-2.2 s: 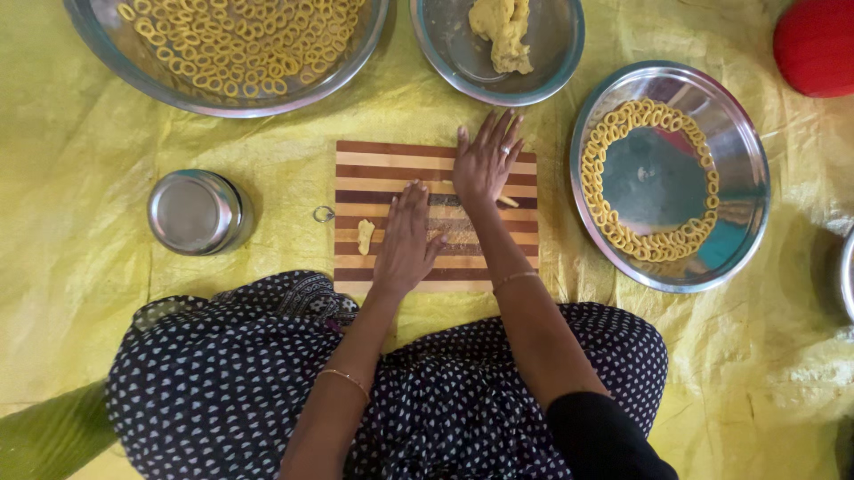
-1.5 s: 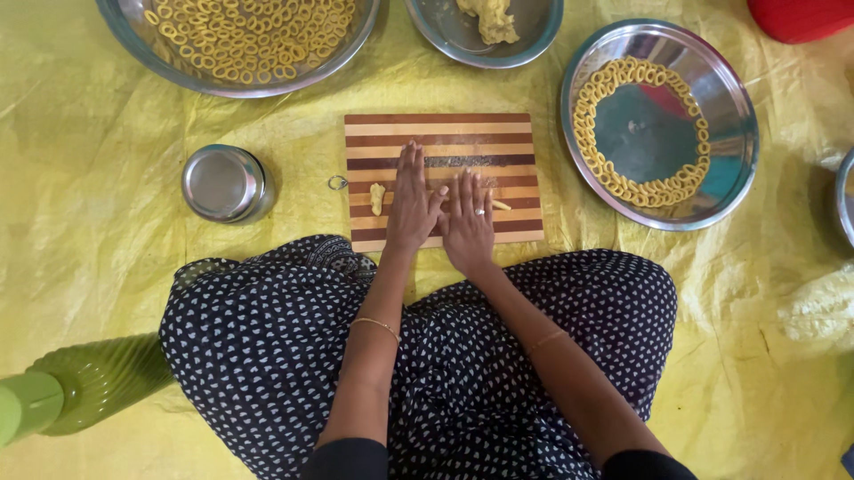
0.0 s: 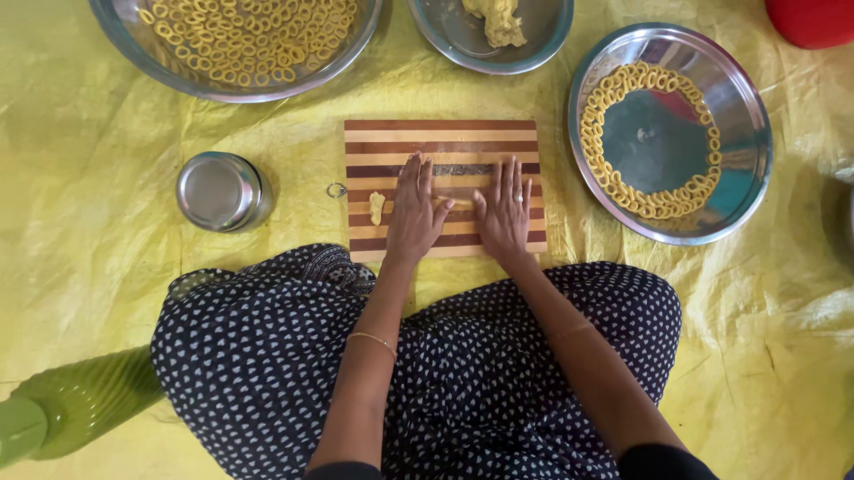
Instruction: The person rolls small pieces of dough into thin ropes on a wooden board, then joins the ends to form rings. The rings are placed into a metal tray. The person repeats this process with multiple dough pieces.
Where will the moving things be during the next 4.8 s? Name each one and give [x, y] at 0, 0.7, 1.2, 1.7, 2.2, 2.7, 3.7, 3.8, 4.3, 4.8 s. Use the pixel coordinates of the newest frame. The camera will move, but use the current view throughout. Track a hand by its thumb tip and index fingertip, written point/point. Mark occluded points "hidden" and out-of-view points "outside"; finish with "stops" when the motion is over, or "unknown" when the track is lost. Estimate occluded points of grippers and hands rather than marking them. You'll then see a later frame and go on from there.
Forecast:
thin dough rope: [466, 203] [476, 179] [473, 180] [476, 221] [470, 162] [471, 179] [465, 152] [466, 155] [475, 201] [478, 181]
left hand: [455, 200]/[426, 159] [449, 193]/[422, 153] [449, 192]/[418, 153] [444, 187]/[409, 151] [435, 182]/[401, 142] [428, 172]/[398, 136] [423, 172]/[393, 137] [425, 171]/[394, 137] [435, 175]/[399, 139] [438, 182]/[406, 145]
right hand: [476, 191]/[500, 161] [442, 135]/[466, 108] [437, 136]/[467, 109] [435, 229]/[451, 194] [432, 96]/[460, 75] [410, 145]/[436, 111] [420, 78]/[448, 58] [414, 89]/[438, 64] [411, 192]/[427, 151] [458, 142]/[486, 115]

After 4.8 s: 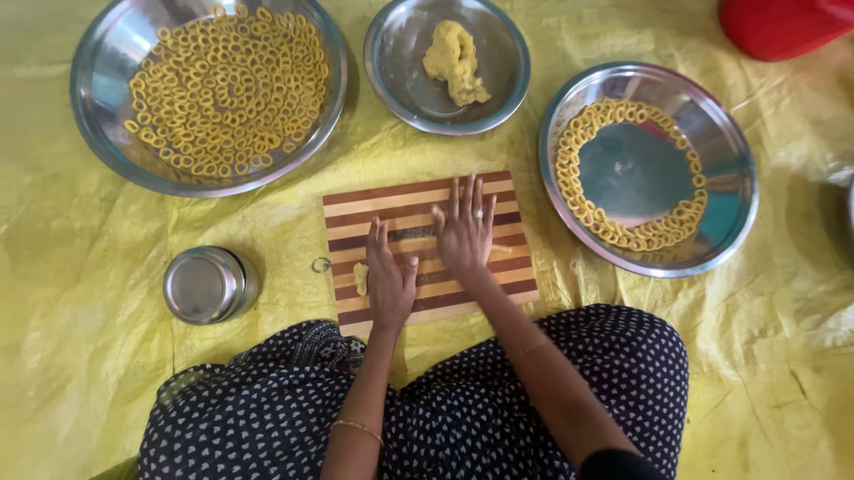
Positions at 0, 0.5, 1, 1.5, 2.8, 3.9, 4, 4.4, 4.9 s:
thin dough rope: [460, 241] [444, 235] [453, 287] [448, 241] [432, 264] [461, 242] [461, 245] stops
left hand: [414, 254]/[380, 220] [411, 254]/[377, 221] [415, 263]/[381, 230] [414, 266]/[383, 234] [407, 261]/[375, 229] [414, 255]/[384, 229] [416, 255]/[384, 229] [415, 256]/[384, 230] [449, 282]/[447, 247]
right hand: [433, 207]/[459, 176] [423, 197]/[447, 168] [451, 288]/[480, 256] [465, 188]/[488, 161] [423, 241]/[441, 209] [483, 248]/[480, 234] [484, 246]/[478, 231] [502, 256]/[497, 246] [495, 255]/[495, 241]

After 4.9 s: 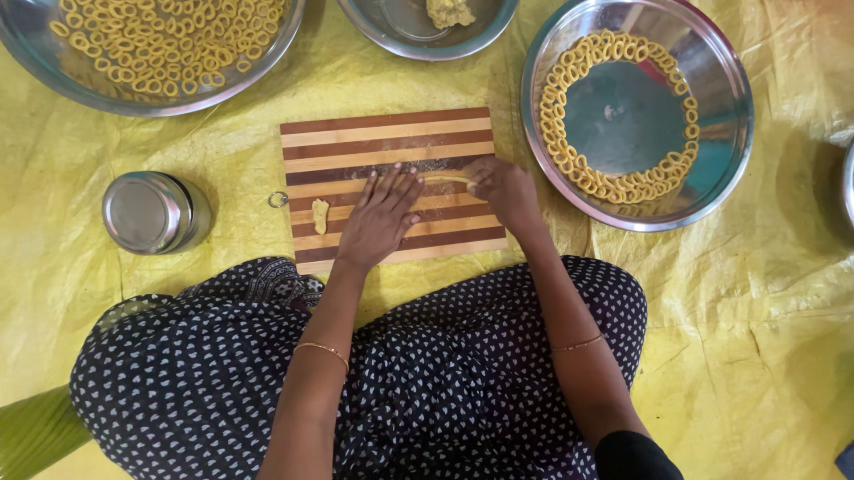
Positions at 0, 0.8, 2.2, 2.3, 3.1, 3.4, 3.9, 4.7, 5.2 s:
thin dough rope: [442, 177] [446, 180] [426, 173] [423, 178] [433, 182] [417, 183] [414, 164] [414, 194] [414, 209]
left hand: [420, 216]/[420, 178] [420, 216]/[422, 186] [396, 194]/[377, 171] [391, 192]/[375, 177] [379, 180]/[385, 171] [501, 182]/[478, 127] [494, 132]/[466, 84] [497, 161]/[465, 119] [504, 181]/[470, 138]
right hand: [471, 188]/[473, 173] [493, 175]/[485, 165] [482, 179]/[479, 174] [479, 183]/[476, 180] [498, 178]/[496, 173] [501, 162]/[499, 156] [507, 145]/[507, 137] [513, 144]/[514, 137] [514, 148]/[511, 136]

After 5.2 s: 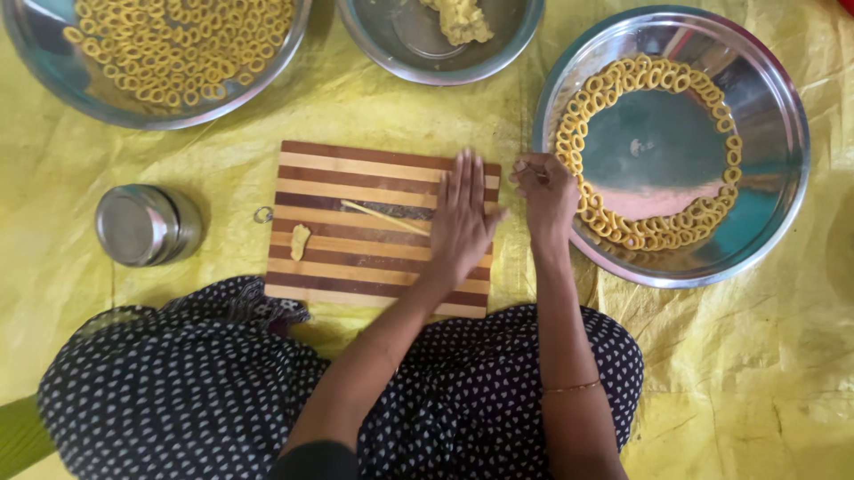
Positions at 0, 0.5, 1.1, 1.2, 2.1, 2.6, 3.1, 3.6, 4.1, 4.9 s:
thin dough rope: [412, 229] [401, 263] [411, 235] [414, 248] [407, 223] [414, 222] [413, 239] [415, 217] [413, 247] [412, 206]
left hand: [511, 206]/[479, 156] [443, 253]/[416, 197] [456, 204]/[416, 159] [456, 235]/[417, 185] [402, 185]/[375, 140] [393, 164]/[353, 131] [391, 203]/[351, 166] [436, 160]/[389, 125] [430, 223]/[391, 181] [460, 145]/[415, 106]
right hand: [525, 169]/[524, 156] [466, 215]/[485, 182] [458, 182]/[473, 150] [459, 180]/[474, 150] [461, 173]/[470, 149] [461, 175]/[473, 149] [464, 173]/[474, 150] [465, 172]/[475, 151] [467, 171]/[477, 148] [471, 167]/[476, 151]

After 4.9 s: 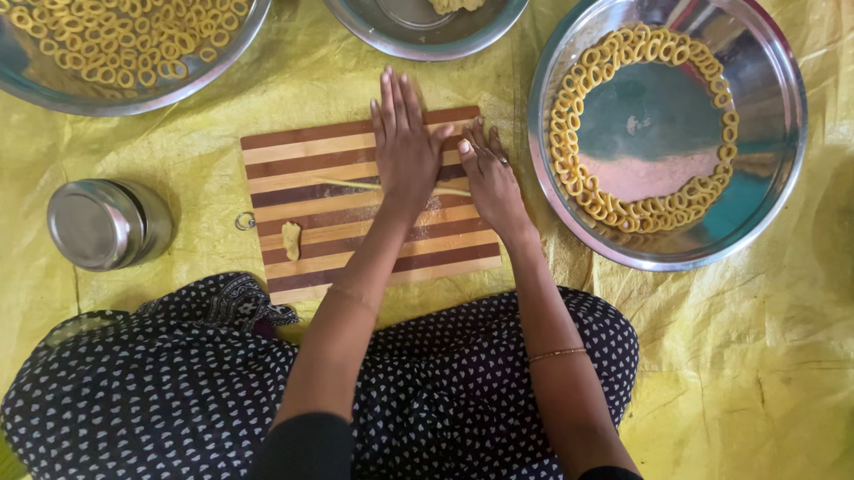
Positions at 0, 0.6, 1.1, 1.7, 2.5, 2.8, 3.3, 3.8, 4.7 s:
thin dough rope: [400, 188] [396, 221] [399, 225] [398, 219] [392, 223] [415, 225] [415, 225] [415, 225] [420, 243]
striped wooden cutting board: [371, 204] [371, 204] [371, 204] [371, 204] [371, 204] [371, 204] [384, 205] [394, 220] [383, 221]
left hand: [453, 123]/[403, 79] [481, 193]/[442, 148] [486, 203]/[447, 156] [480, 186]/[441, 139] [478, 210]/[447, 156] [308, 259]/[256, 234] [315, 267]/[270, 247] [312, 276]/[270, 255] [346, 241]/[359, 230]
right hand: [465, 148]/[469, 129] [470, 147]/[466, 128] [482, 138]/[477, 125] [476, 136]/[476, 123] [470, 149]/[470, 129] [489, 195]/[494, 182] [501, 234]/[509, 215] [508, 249]/[527, 230] [383, 252]/[378, 240]

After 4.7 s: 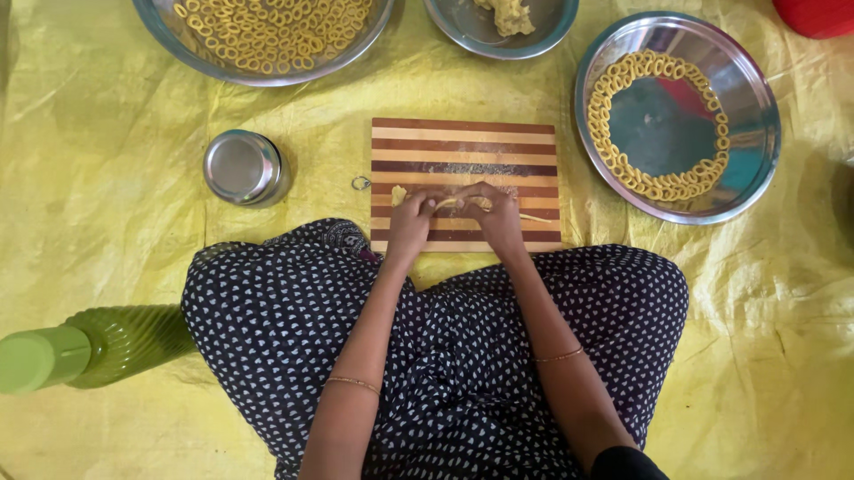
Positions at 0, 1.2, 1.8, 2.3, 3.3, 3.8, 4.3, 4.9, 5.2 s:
small dough ring: hidden [438, 198] [443, 198] [436, 197] [429, 183] [431, 190] [436, 191] hidden hidden
left hand: [432, 200]/[440, 195] [436, 201]/[438, 198] [436, 206]/[439, 200] [430, 199]/[429, 190] [422, 180]/[431, 184] [428, 184]/[436, 185] [435, 195]/[436, 192] [433, 181]/[435, 184] [433, 180]/[434, 181]
right hand: [463, 206]/[459, 196] [446, 210]/[445, 203] [454, 206]/[455, 196] [459, 204]/[457, 193] [472, 203]/[462, 189] [467, 205]/[462, 186] [458, 206]/[450, 189] [495, 178]/[482, 162] [612, 176]/[637, 165]

